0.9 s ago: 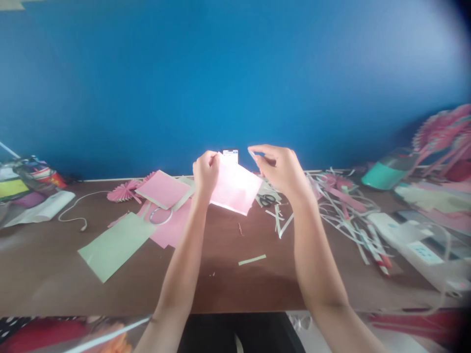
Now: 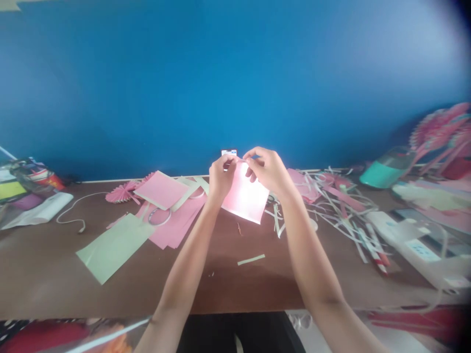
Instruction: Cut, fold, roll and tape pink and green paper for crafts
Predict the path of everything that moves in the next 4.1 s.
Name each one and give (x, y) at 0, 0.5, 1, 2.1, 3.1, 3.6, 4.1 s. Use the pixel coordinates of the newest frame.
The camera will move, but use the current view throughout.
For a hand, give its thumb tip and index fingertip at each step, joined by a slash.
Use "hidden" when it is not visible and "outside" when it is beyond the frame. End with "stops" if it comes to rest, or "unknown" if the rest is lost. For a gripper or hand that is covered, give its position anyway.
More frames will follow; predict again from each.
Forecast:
pink paper sheet: (247, 194) (241, 188) (241, 191) (239, 192) (238, 192) (229, 182) (228, 186)
left hand: (236, 160)/(240, 162) (228, 159)/(227, 156) (240, 159)/(235, 156) (242, 161)/(243, 159) (232, 160)/(232, 156) (217, 155)/(213, 151) (224, 159)/(228, 157)
right hand: (248, 160)/(243, 161) (253, 156)/(252, 158) (247, 164)/(246, 167) (248, 164)/(246, 165) (243, 167)/(238, 161) (242, 167)/(235, 164) (249, 163)/(243, 168)

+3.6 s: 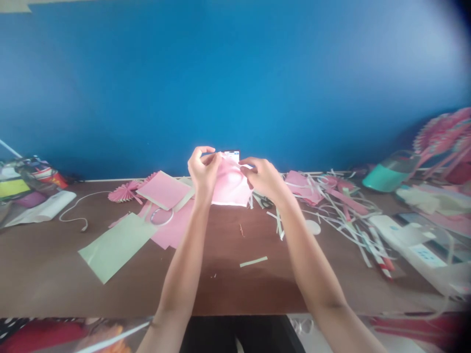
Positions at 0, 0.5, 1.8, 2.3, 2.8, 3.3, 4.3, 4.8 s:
pink paper sheet: (231, 183) (230, 187) (230, 193) (234, 203) (238, 200) (241, 203) (229, 203) (231, 208)
left hand: (219, 156)/(215, 152) (226, 160)/(230, 158) (240, 168)/(242, 163) (242, 179)/(248, 179) (241, 177)/(244, 178) (238, 178)/(243, 168) (238, 177)/(245, 177) (244, 179)/(246, 182)
right hand: (244, 169)/(237, 165) (251, 165)/(245, 169) (252, 159)/(254, 165) (249, 163)/(252, 170) (251, 170)/(252, 176) (258, 169)/(256, 176) (256, 167)/(252, 174) (256, 169)/(251, 176)

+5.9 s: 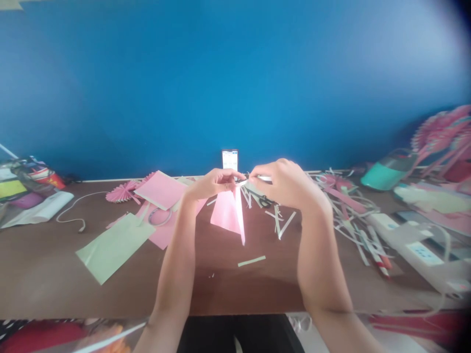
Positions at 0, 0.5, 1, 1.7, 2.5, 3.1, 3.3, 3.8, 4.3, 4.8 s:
pink paper sheet: (229, 211) (221, 207) (232, 203) (230, 203) (230, 197) (229, 201) (229, 198) (231, 195) (235, 194) (230, 190)
thin roll of white tape: (263, 179) (262, 178) (263, 175) (259, 184) (264, 175) (253, 181) (253, 180) (253, 182) (255, 184) (254, 186)
left hand: (239, 187)/(246, 181) (223, 184)/(227, 168) (234, 183)/(240, 181) (235, 172)/(240, 182) (236, 183)/(236, 181) (237, 175)/(238, 180) (243, 179)/(238, 177) (238, 174)/(237, 181) (237, 177)/(242, 183) (229, 168)/(230, 175)
right hand: (256, 178)/(255, 187) (251, 177)/(245, 182) (256, 172)/(249, 179) (249, 180)/(248, 190) (259, 164)/(256, 170) (250, 165)/(250, 165) (244, 164)/(246, 167) (247, 168)/(237, 153) (239, 166)/(243, 172) (243, 165)/(249, 170)

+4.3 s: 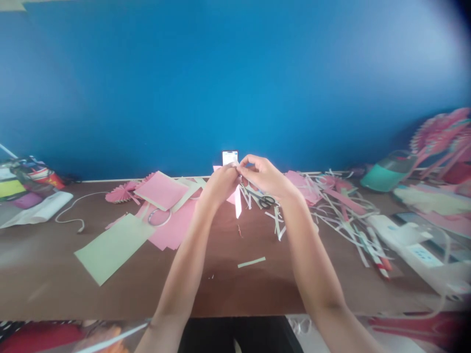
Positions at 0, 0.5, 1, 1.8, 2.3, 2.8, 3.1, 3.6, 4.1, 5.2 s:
pink paper sheet: (234, 194) (229, 191) (231, 196) (225, 195) (226, 196) (228, 198) (234, 199) (236, 201) (236, 210) (244, 219)
thin roll of white tape: (254, 184) (253, 186) (253, 188) (252, 186) (251, 187) (252, 187) (253, 180) (257, 175) (258, 175) (259, 172)
left hand: (236, 177)/(241, 183) (228, 169)/(229, 175) (232, 165)/(235, 171) (234, 164)/(237, 171) (233, 164)/(238, 169) (230, 164)/(234, 173) (224, 164)/(222, 175) (229, 168)/(228, 174) (232, 174)/(228, 181) (239, 180)/(246, 179)
right hand: (238, 167)/(241, 172) (242, 165)/(248, 171) (237, 168)/(244, 175) (236, 169)/(242, 176) (236, 170)/(242, 176) (237, 170)/(242, 176) (242, 171)/(241, 171) (246, 172)/(245, 176) (250, 171)/(249, 177) (253, 168)/(250, 173)

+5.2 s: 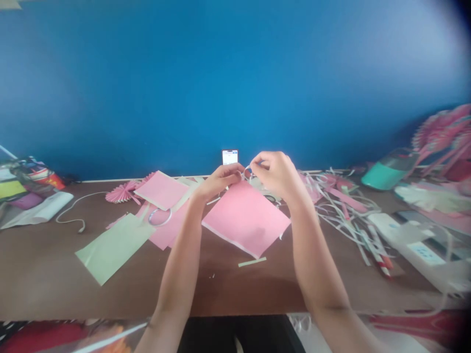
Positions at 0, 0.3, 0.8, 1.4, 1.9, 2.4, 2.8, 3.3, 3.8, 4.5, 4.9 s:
pink paper sheet: (246, 218) (248, 223) (244, 224) (242, 221) (246, 223) (239, 216) (230, 215) (231, 208) (233, 205) (229, 202) (230, 200)
thin roll of white tape: (261, 171) (259, 171) (259, 173) (261, 171) (261, 171) (263, 172) (263, 174) (259, 179) (259, 186) (259, 190) (258, 191)
left hand: (241, 179)/(247, 178) (240, 186)/(243, 184) (238, 186)/(242, 189) (237, 184)/(240, 186) (241, 186)/(244, 188) (238, 186)/(244, 182) (231, 183)/(233, 184) (232, 177)/(232, 176) (233, 179)/(232, 175) (233, 177)/(233, 168) (233, 175)/(233, 169)
right hand: (255, 166)/(252, 172) (252, 169)/(249, 176) (250, 172)/(249, 181) (251, 171)/(248, 178) (251, 171)/(249, 179) (252, 173)/(250, 179) (252, 174)/(250, 180) (250, 169)/(248, 175) (250, 173)/(248, 177) (247, 173)/(246, 178) (247, 175)/(245, 179)

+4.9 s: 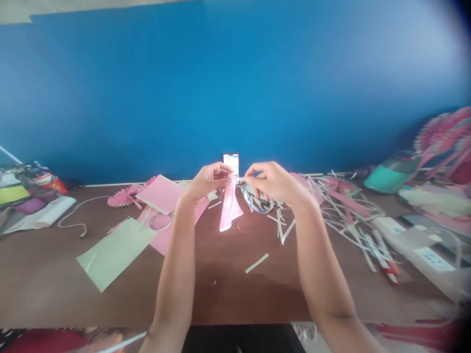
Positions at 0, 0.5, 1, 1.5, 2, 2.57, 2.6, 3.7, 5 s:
pink paper sheet: (230, 205) (231, 199) (239, 204) (239, 200) (241, 194) (254, 213) (255, 214) (259, 225) (256, 226)
thin roll of white tape: (259, 195) (260, 192) (257, 183) (261, 180) (261, 179) (264, 175) (264, 175) (268, 180) (266, 190)
left hand: (234, 179)/(233, 173) (232, 176)/(228, 177) (233, 181)/(235, 179) (233, 181)/(234, 181) (234, 180)/(234, 180) (241, 187)/(247, 180) (241, 188)/(247, 181) (250, 198)/(249, 197) (243, 204)/(250, 203)
right hand: (247, 180)/(245, 184) (248, 180)/(247, 183) (245, 180)/(242, 181) (249, 176)/(247, 182) (249, 176)/(247, 181) (256, 172)/(253, 179) (256, 172)/(253, 179) (260, 178)/(257, 186) (261, 190)/(259, 199)

